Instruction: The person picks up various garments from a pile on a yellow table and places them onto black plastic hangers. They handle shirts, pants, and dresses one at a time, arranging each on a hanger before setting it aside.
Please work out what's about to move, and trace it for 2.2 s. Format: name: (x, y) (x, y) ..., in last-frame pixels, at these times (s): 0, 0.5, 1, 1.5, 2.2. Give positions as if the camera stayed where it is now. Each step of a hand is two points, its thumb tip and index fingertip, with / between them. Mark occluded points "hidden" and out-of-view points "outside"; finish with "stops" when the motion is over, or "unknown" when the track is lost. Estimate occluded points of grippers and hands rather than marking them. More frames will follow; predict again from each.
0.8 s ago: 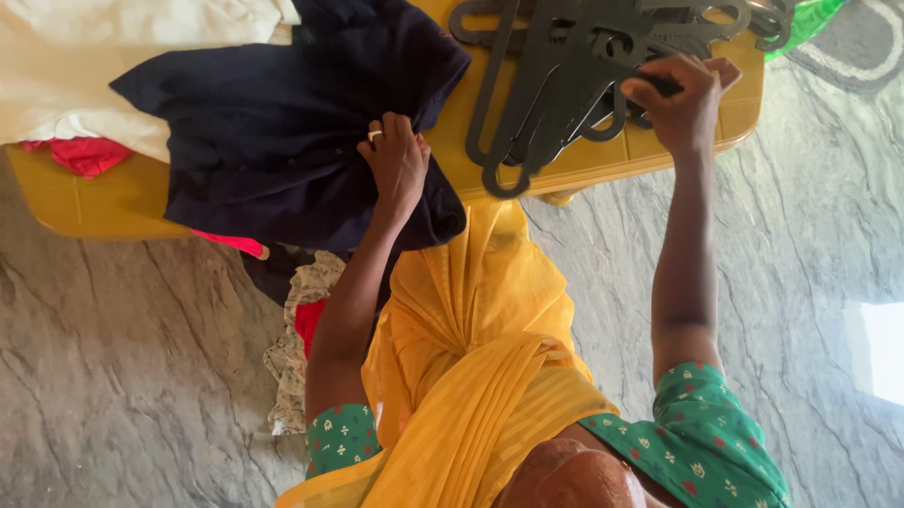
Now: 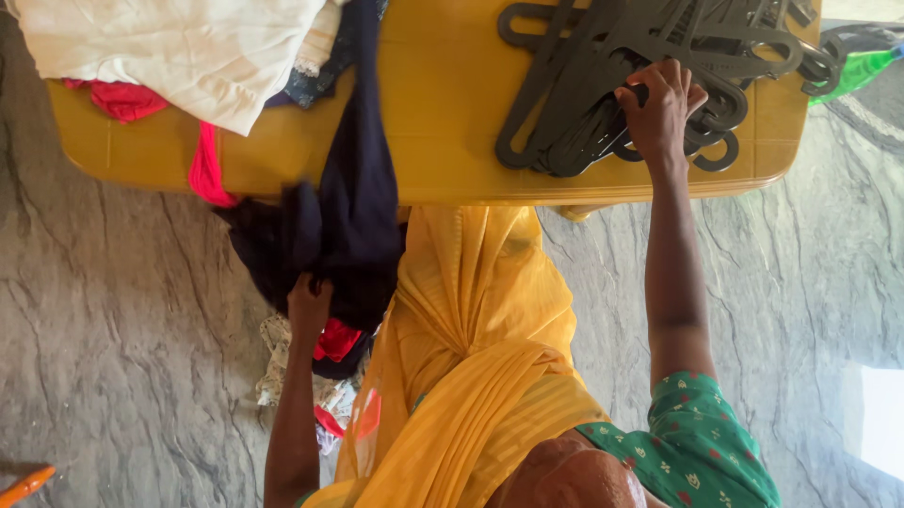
navy blue shirt: (336, 233) (348, 319) stops
white garment: (184, 49) (184, 49) (176, 40) (201, 61) (249, 130)
black plastic hanger: hidden hidden hidden outside (439, 133)
left hand: (328, 280)/(317, 279) (275, 241)/(270, 244) (262, 108)/(251, 88) (324, 136)/(333, 140) (417, 132)/(395, 89)
right hand: (621, 97)/(633, 86) (596, 97)/(608, 83) (588, 108)/(600, 85) (570, 97)/(580, 77) (487, 113)/(499, 84)

